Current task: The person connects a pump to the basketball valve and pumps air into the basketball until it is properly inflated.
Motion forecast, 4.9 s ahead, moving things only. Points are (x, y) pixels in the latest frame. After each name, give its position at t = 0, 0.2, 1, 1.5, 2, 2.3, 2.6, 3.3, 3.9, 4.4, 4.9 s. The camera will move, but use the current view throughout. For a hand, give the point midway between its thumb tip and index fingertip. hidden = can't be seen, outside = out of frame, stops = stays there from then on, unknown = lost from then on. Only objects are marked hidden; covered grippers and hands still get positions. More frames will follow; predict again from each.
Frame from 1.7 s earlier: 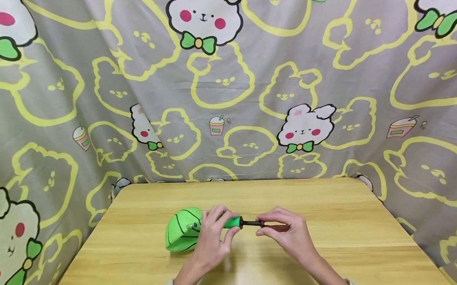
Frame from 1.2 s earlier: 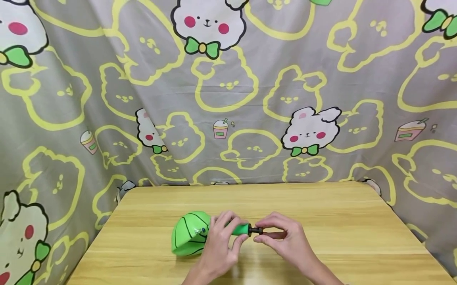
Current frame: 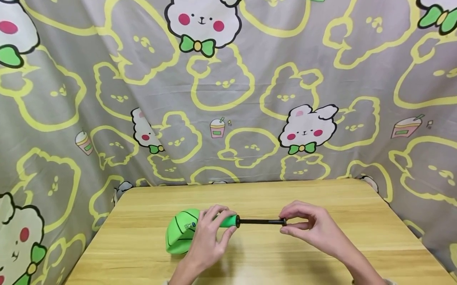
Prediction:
green and black hand pump: (233, 221) (232, 222) (237, 228) (238, 230) (232, 225) (231, 222) (231, 221) (234, 225) (238, 228) (231, 222) (228, 221)
left hand: (238, 223) (239, 224) (244, 232) (243, 233) (238, 228) (236, 225) (235, 224) (240, 228) (243, 232) (235, 225) (233, 222)
right hand: (283, 226) (281, 226) (255, 234) (252, 237) (271, 231) (282, 223) (280, 220) (258, 227) (252, 233) (269, 225) (276, 221)

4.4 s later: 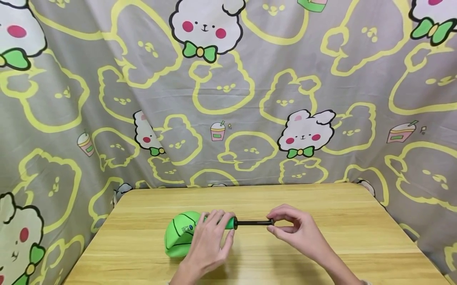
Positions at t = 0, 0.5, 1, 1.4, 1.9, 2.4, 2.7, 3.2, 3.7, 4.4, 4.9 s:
green mini basketball: (184, 234) (183, 234) (185, 235) (187, 236) (193, 231) (187, 232) (184, 232) (186, 232) (188, 233) (191, 234) (187, 233)
green and black hand pump: (231, 223) (229, 222) (234, 226) (238, 228) (245, 223) (237, 222) (233, 219) (235, 220) (239, 224) (242, 226) (235, 223)
left hand: (235, 226) (233, 224) (239, 229) (244, 231) (252, 226) (243, 225) (239, 222) (241, 221) (245, 226) (247, 229) (241, 225)
right hand: (269, 226) (275, 222) (263, 228) (254, 231) (259, 226) (270, 227) (282, 222) (279, 220) (262, 227) (256, 232) (270, 228)

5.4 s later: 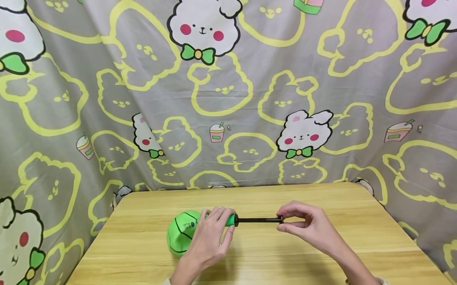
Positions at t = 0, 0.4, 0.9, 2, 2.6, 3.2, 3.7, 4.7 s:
green and black hand pump: (231, 220) (233, 221) (238, 225) (236, 223) (230, 219) (235, 223) (240, 229) (228, 219)
left hand: (236, 223) (238, 223) (244, 227) (241, 226) (235, 222) (240, 225) (247, 231) (233, 220)
right hand: (280, 223) (274, 224) (262, 229) (265, 229) (279, 222) (267, 227) (255, 233) (277, 222)

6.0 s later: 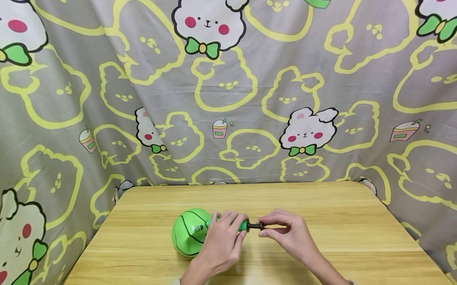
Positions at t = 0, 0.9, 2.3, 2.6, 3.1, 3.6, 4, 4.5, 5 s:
green and black hand pump: (243, 225) (235, 219) (242, 224) (244, 227) (241, 224) (233, 217) (232, 216) (237, 220) (241, 224)
left hand: (249, 227) (240, 221) (248, 227) (251, 229) (247, 226) (239, 219) (238, 219) (243, 221) (248, 225)
right hand: (261, 229) (272, 224) (265, 228) (259, 231) (262, 229) (278, 223) (283, 220) (277, 224) (267, 228)

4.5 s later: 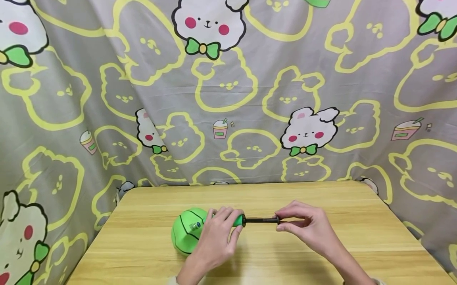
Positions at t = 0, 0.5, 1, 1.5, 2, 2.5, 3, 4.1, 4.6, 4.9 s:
green and black hand pump: (239, 220) (243, 224) (245, 227) (242, 224) (233, 217) (234, 218) (240, 222) (244, 226) (236, 219) (232, 216)
left hand: (244, 222) (249, 226) (252, 228) (247, 225) (239, 219) (240, 219) (245, 223) (250, 227) (242, 220) (238, 218)
right hand: (278, 224) (268, 228) (260, 230) (266, 229) (281, 221) (285, 220) (274, 226) (262, 230) (276, 222) (284, 219)

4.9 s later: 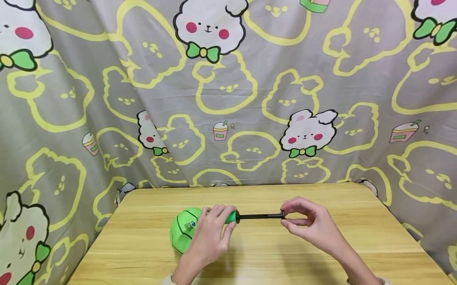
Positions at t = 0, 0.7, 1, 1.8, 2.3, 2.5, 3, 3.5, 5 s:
green and black hand pump: (232, 217) (238, 220) (240, 223) (243, 226) (237, 221) (233, 218) (232, 218) (237, 222) (232, 218)
left hand: (238, 218) (244, 222) (246, 225) (249, 227) (243, 222) (238, 219) (238, 219) (243, 223) (238, 219)
right hand: (284, 219) (275, 224) (267, 227) (260, 231) (271, 225) (281, 222) (284, 222) (270, 227) (277, 221)

